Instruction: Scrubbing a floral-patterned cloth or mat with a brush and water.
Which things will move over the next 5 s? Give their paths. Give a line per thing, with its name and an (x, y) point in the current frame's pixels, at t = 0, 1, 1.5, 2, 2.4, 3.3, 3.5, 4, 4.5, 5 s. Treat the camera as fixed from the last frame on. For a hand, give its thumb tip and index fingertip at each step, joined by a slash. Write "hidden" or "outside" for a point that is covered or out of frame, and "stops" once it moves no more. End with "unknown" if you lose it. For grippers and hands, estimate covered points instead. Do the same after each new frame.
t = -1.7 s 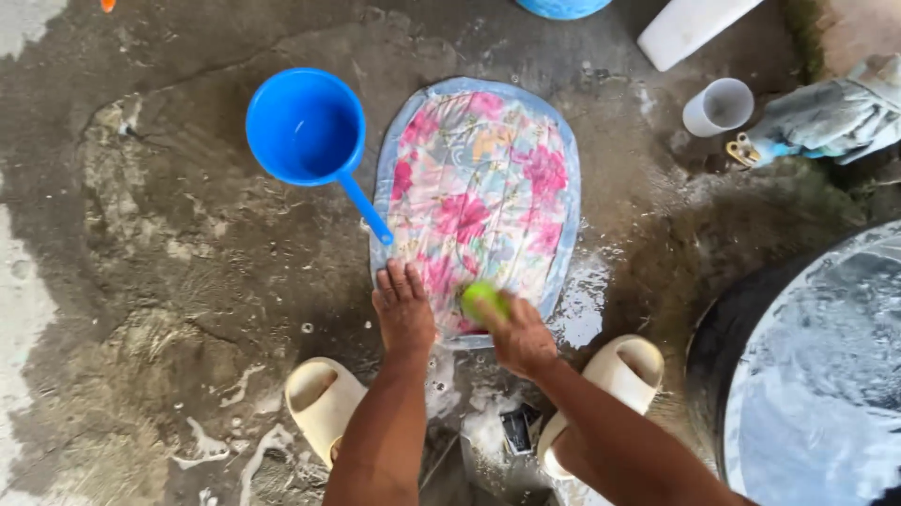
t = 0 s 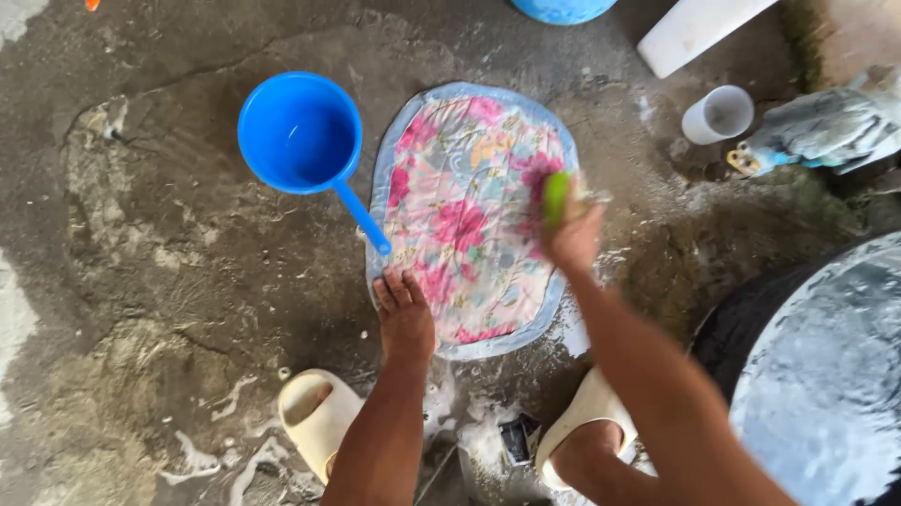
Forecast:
green scrub brush: (556, 201) (505, 231) (487, 217) (434, 253) (435, 252) (447, 196) (429, 213) (460, 130) (534, 195) (556, 248)
floral oval mat: (473, 219) (476, 226) (479, 229) (489, 225) (482, 234) stops
right hand: (547, 221)/(572, 185) (518, 247)/(530, 226) (506, 227)/(502, 202) (469, 236)/(472, 204) (457, 267)/(444, 237) (473, 210)/(489, 186) (459, 190)/(457, 164) (454, 162)/(453, 121) (529, 224)/(547, 190) (555, 277)/(543, 256)

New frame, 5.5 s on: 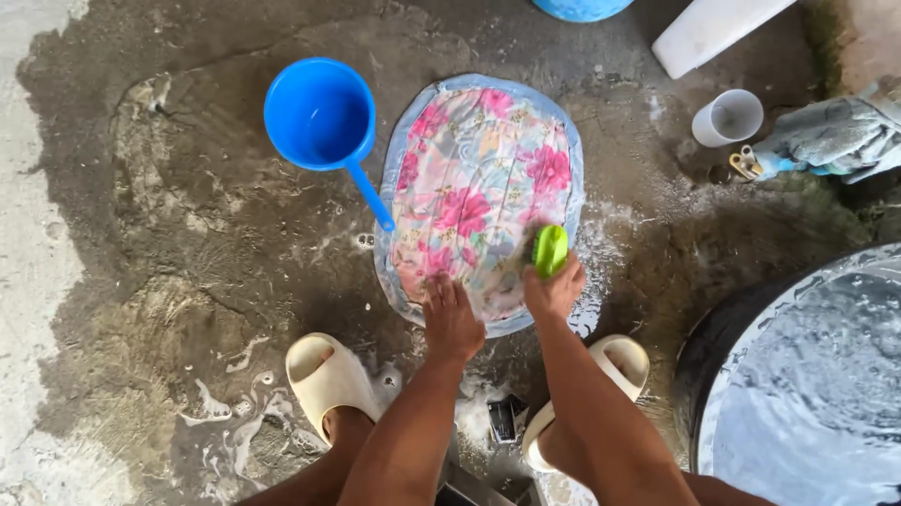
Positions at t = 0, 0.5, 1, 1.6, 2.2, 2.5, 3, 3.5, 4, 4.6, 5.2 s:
green scrub brush: (550, 250) (574, 206) (573, 181) (436, 112) (527, 211) (529, 244) (458, 288) (477, 287) (488, 266) (534, 179) (528, 179)
floral oval mat: (479, 205) (482, 203) (484, 210) (519, 161) (474, 186) (466, 206) (483, 210) (482, 217) (478, 219) (487, 213) (486, 209)
left hand: (479, 322)/(454, 281) (538, 323)/(522, 281) (532, 303)/(521, 284) (433, 259)/(432, 261) (442, 283)/(406, 280) (416, 286)/(369, 278) (428, 288)/(412, 250) (437, 305)/(411, 252) (428, 297)/(423, 247) (436, 291)/(429, 240) (437, 282)/(431, 232)
right hand: (530, 272)/(569, 250) (559, 220)/(578, 209) (557, 194)/(579, 175) (425, 147)/(459, 106) (508, 234)/(539, 213) (509, 261)/(544, 245) (479, 288)/(469, 257) (500, 293)/(479, 276) (506, 273)/(490, 258) (531, 208)/(507, 181) (536, 204)/(539, 169)

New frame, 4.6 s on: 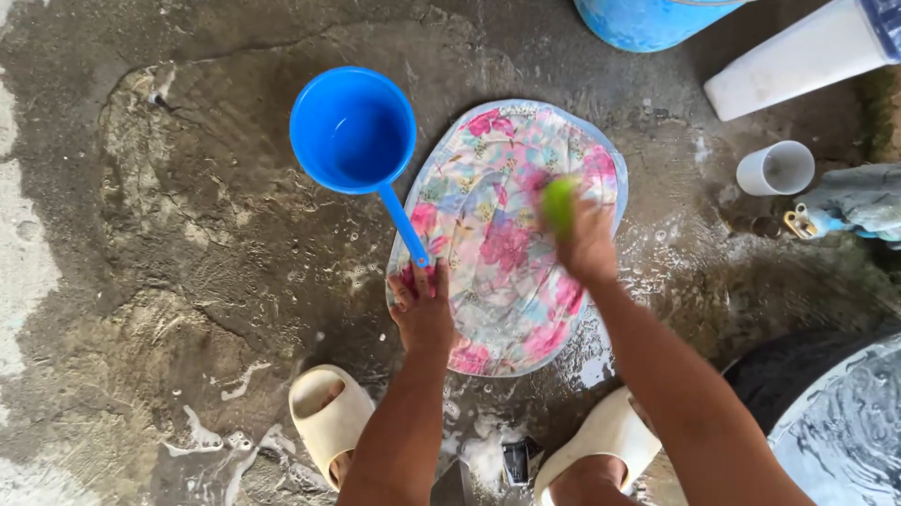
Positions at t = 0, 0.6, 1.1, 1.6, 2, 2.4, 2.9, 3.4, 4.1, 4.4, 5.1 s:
green scrub brush: (560, 207) (553, 205) (506, 204) (516, 192) (471, 197) (499, 153) (423, 202) (445, 206) (431, 299) (559, 223) (516, 323)
left hand: (445, 316)/(442, 261) (447, 307)/(444, 253) (438, 300)/(444, 255) (438, 304)/(444, 257) (438, 303)/(445, 259) (441, 304)/(447, 259) (442, 304)/(447, 262) (436, 309)/(436, 262) (422, 286)/(393, 262) (459, 298)/(445, 269) (475, 324)/(458, 262)
right hand: (554, 237)/(531, 206) (559, 232)/(566, 197) (529, 232)/(531, 205) (527, 219)/(525, 185) (501, 213)/(503, 185) (518, 170)/(521, 138) (450, 220)/(422, 174) (487, 209)/(473, 175) (452, 330)/(432, 293) (540, 269)/(546, 243) (550, 324)/(524, 309)

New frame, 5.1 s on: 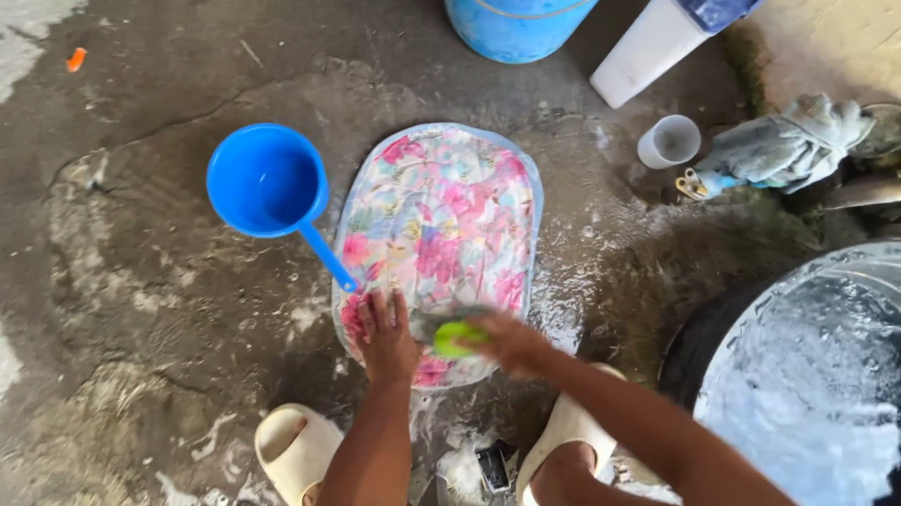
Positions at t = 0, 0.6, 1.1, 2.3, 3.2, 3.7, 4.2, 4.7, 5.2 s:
green scrub brush: (460, 339) (526, 197) (517, 171) (386, 287) (438, 335) (445, 334) (494, 245) (486, 250) (463, 240)
left hand: (426, 346)/(398, 291) (411, 332)/(405, 284) (415, 339)/(405, 288) (390, 349)/(368, 311) (403, 352)/(371, 311) (403, 352)/(372, 310) (394, 338)/(376, 306) (396, 343)/(376, 307) (403, 354)/(375, 306)
right hand: (493, 333)/(466, 323) (521, 220)/(531, 196) (499, 208)/(513, 169) (431, 252)/(401, 227) (453, 343)/(437, 315) (467, 323)/(452, 309) (535, 243)/(512, 211) (502, 263)/(490, 251) (487, 254)/(471, 226)

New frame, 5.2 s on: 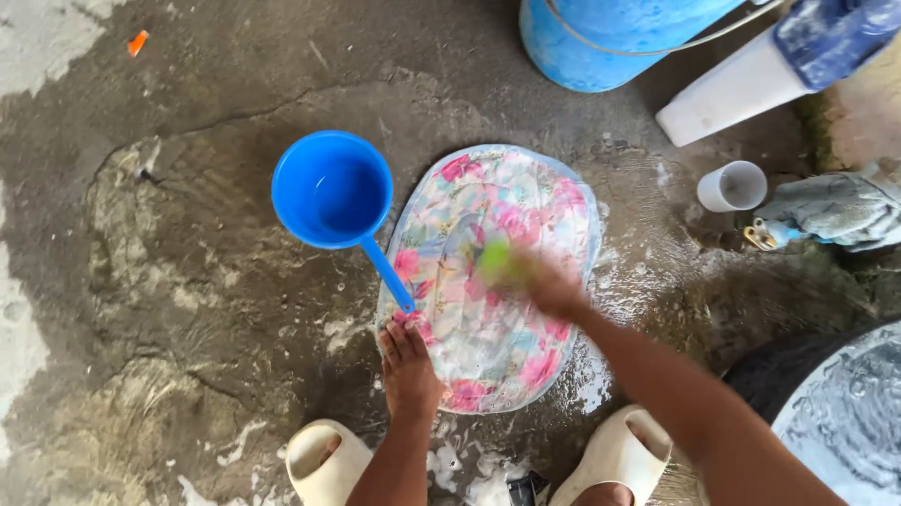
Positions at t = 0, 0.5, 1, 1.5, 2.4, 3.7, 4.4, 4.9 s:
green scrub brush: (501, 263) (490, 198) (484, 267) (529, 334) (422, 277) (476, 265) stops
blue plastic water dipper: (334, 193) (334, 193) (334, 193) (334, 193) (334, 193) (540, 272) outside outside
left hand: (428, 374)/(403, 322) (434, 377)/(405, 322) (440, 383)/(402, 326) (409, 366)/(400, 326) (416, 380)/(391, 324) (511, 350)/(495, 352) (702, 388)/(690, 382) (792, 483)/(782, 470)
right hand: (523, 279)/(509, 249) (514, 211)/(515, 188) (495, 291)/(487, 266) (529, 361)/(522, 340) (441, 306)/(416, 276) (528, 324)/(519, 324) (790, 424)/(761, 411) outside

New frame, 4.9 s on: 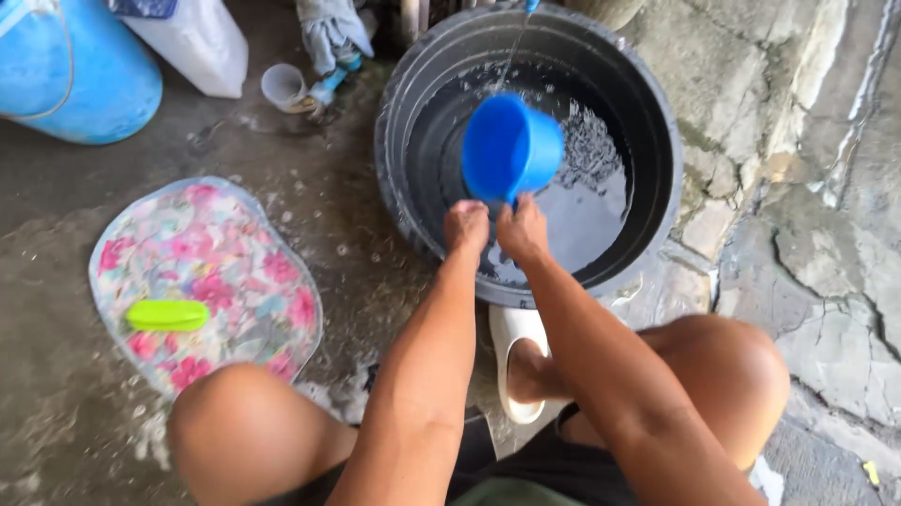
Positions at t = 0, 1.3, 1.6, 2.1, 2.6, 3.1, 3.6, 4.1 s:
green scrub brush: (167, 315) (167, 315) (167, 315) (167, 315) (162, 330) (157, 345) (152, 361) (187, 341)
blue plastic water dipper: (511, 149) (423, 177) (330, 243) (230, 307) (95, 384) (125, 370) (219, 262) (262, 237)
left hand: (484, 206)/(483, 204) (397, 213)/(420, 216) (314, 262)/(327, 269) (233, 330)/(233, 321) (139, 385)/(42, 449) (127, 410)/(136, 377) (206, 330)/(167, 364) (237, 326)/(219, 340)
right hand: (509, 200)/(516, 196) (437, 234)/(429, 242) (358, 288)/(350, 295) (285, 345)/(283, 358) (232, 273)/(225, 283) (144, 350)/(94, 325) (244, 271)/(241, 245) (281, 247)/(302, 211)

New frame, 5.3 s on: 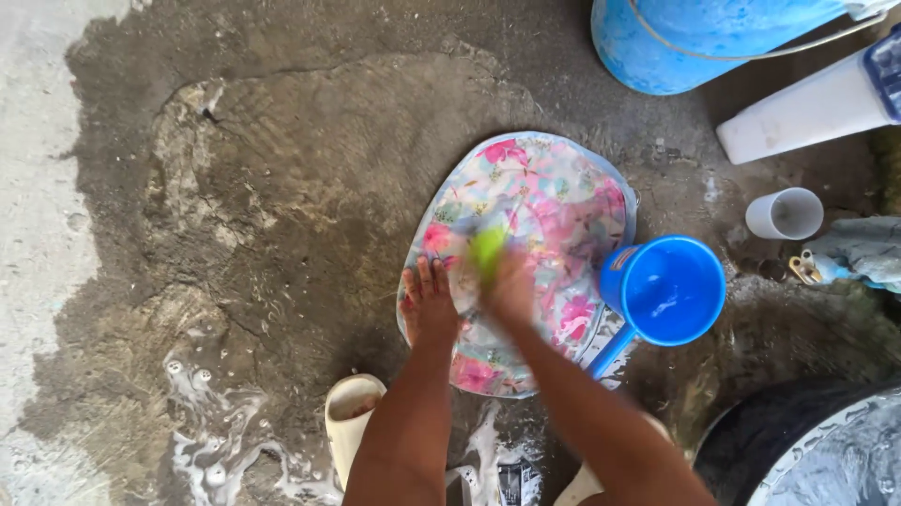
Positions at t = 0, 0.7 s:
green scrub brush: (489, 253) (548, 213)
left hand: (464, 320)/(435, 259) (443, 288)/(431, 256)
right hand: (498, 273)/(513, 245) (538, 241)/(551, 218)

